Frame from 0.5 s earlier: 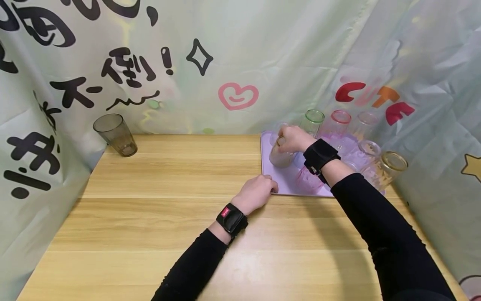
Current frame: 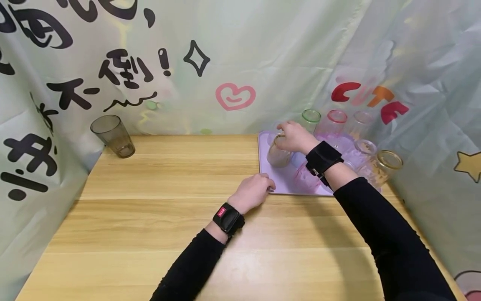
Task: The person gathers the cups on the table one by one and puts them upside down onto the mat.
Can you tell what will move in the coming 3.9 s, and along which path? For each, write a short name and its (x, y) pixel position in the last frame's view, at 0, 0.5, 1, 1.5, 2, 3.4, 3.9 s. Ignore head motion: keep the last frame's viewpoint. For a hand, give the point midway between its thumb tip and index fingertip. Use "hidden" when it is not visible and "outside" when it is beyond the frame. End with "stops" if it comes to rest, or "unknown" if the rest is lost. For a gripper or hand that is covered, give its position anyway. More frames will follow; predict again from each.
tall smoky gray tumbler: (114, 136) (114, 136) (114, 136) (114, 136) (114, 135) (119, 138) (134, 137)
left hand: (276, 190) (263, 170) (232, 148) (173, 130) (118, 130) (117, 132) (128, 131)
right hand: (282, 135) (280, 133) (268, 158) (265, 183) (271, 194) stops

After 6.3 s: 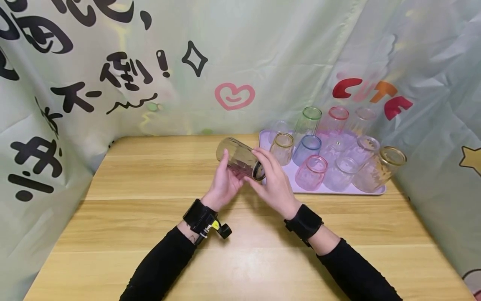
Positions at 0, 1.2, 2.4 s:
tall smoky gray tumbler: (240, 159) (272, 144) (284, 165)
left hand: (238, 151) (263, 170) (270, 189)
right hand: (254, 165) (286, 141) (289, 151)

